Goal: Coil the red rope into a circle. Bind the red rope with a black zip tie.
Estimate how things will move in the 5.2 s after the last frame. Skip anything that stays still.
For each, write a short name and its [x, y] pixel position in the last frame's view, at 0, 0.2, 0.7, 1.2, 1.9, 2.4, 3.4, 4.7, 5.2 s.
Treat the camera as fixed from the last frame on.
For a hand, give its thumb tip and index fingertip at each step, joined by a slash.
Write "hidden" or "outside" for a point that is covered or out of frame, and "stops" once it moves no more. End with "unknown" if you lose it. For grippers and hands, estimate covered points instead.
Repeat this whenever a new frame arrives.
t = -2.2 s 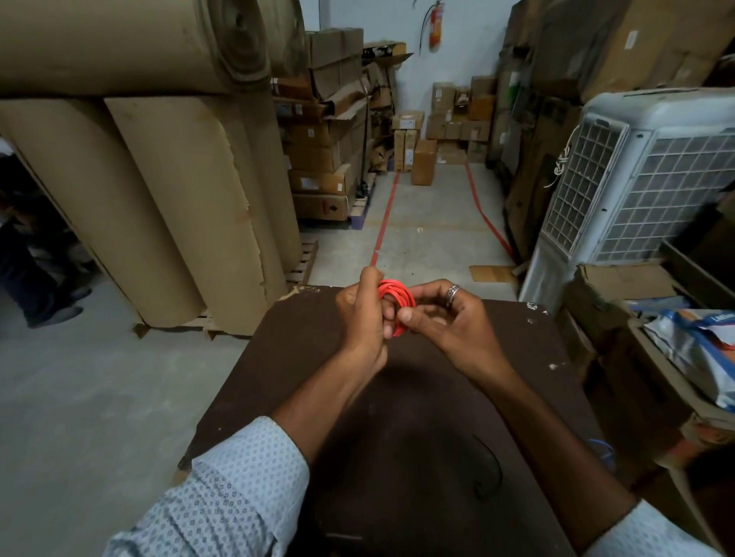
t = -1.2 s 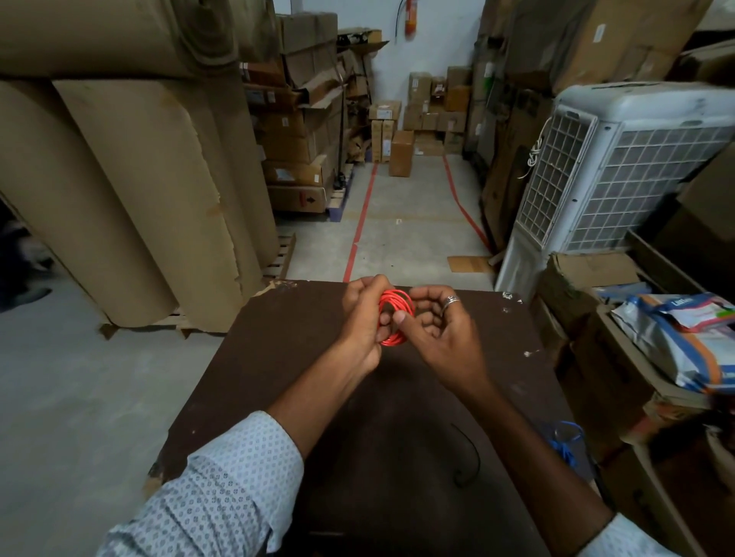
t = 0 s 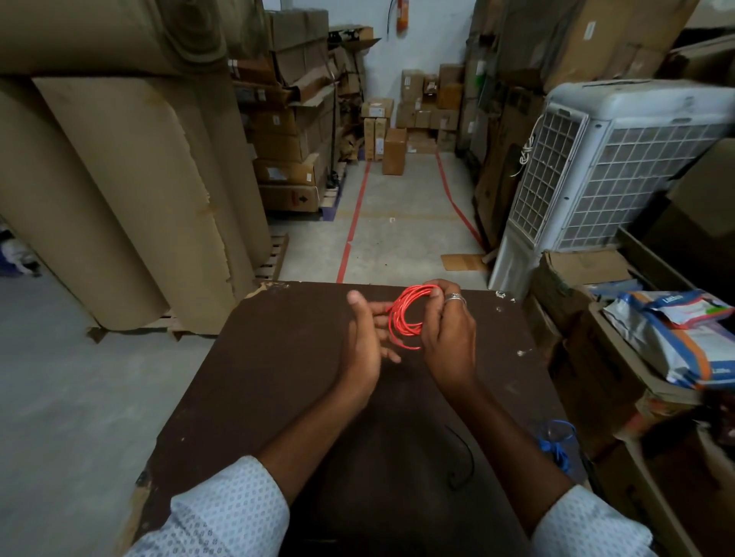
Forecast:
coiled red rope: [413, 314] [423, 309] [415, 313] [414, 320] [420, 329] [421, 331] [431, 376] [397, 406] [391, 359]
black zip tie: [472, 457] [472, 457] [472, 457] [472, 457] [472, 457] [472, 457] [472, 457] [447, 413] [427, 366]
left hand: [356, 293]/[399, 309] [393, 329]/[394, 330] [392, 314]/[393, 311] [401, 322]/[395, 318] [409, 315]/[408, 318] [402, 305]/[411, 315] [414, 352]/[415, 373] [383, 384]/[384, 401] [376, 340]/[375, 356]
right hand: [439, 293]/[429, 290] [449, 290]/[439, 289] [440, 299]/[431, 295] [438, 304]/[427, 301] [432, 299]/[430, 306] [434, 302]/[434, 317] [477, 389]/[482, 410] [450, 424]/[447, 416] [424, 383]/[424, 384]

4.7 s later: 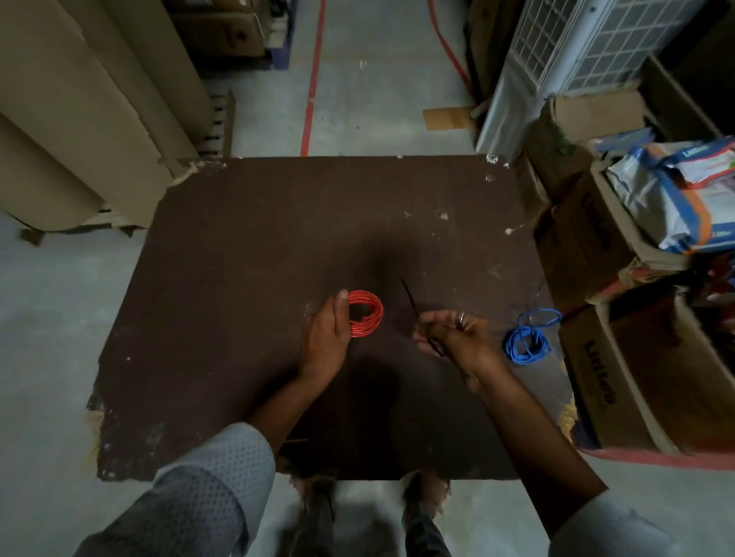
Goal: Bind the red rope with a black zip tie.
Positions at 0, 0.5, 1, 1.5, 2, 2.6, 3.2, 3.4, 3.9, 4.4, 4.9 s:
coiled red rope: [362, 314] [349, 263] [331, 262] [338, 276] [341, 284] [330, 289] [326, 291] [326, 290] [323, 295] [317, 285] [311, 284]
black zip tie: [420, 323] [385, 288] [350, 266] [323, 259] [328, 269] [315, 278] [299, 253] [303, 250] [282, 251] [278, 256] [276, 265]
left hand: [343, 292]/[348, 306] [325, 242]/[330, 259] [309, 239]/[314, 264] [316, 253]/[324, 274] [316, 257]/[334, 274] [297, 259]/[322, 284] [305, 256]/[331, 253] [308, 241]/[329, 236] [313, 249]/[323, 253] [306, 238]/[312, 243] [304, 243]/[306, 243]
right hand: [424, 329]/[421, 321] [390, 297]/[389, 302] [355, 271]/[351, 284] [340, 257]/[342, 251] [344, 268]/[338, 260] [332, 277]/[329, 274] [328, 277]/[328, 273] [333, 275]/[329, 262] [316, 270]/[315, 252] [331, 215]/[327, 224] [329, 213]/[328, 217]

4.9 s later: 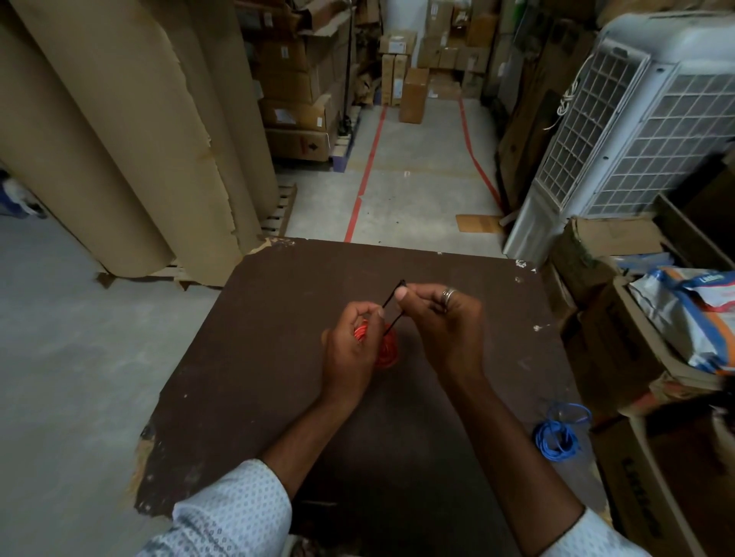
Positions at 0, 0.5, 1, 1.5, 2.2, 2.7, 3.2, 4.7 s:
coiled red rope: [378, 345] [376, 350] [377, 356] [383, 359] [389, 361] [391, 361] [400, 365] [543, 365]
black zip tie: [389, 319] [391, 320] [392, 317] [410, 317] [412, 312] [410, 327] [421, 329] [548, 333]
left hand: [377, 311]/[378, 311] [375, 317]/[376, 317] [376, 319]/[380, 318] [369, 325]/[384, 315] [365, 327]/[381, 316] [366, 325]/[383, 317] [394, 334]/[398, 341] [532, 357]/[521, 352]
right hand: [404, 291]/[402, 294] [396, 304]/[393, 312] [403, 295]/[403, 300] [452, 275]/[451, 274] [400, 311]/[399, 306] [410, 327]/[407, 332] [415, 327]/[419, 329] [569, 362]/[567, 368]

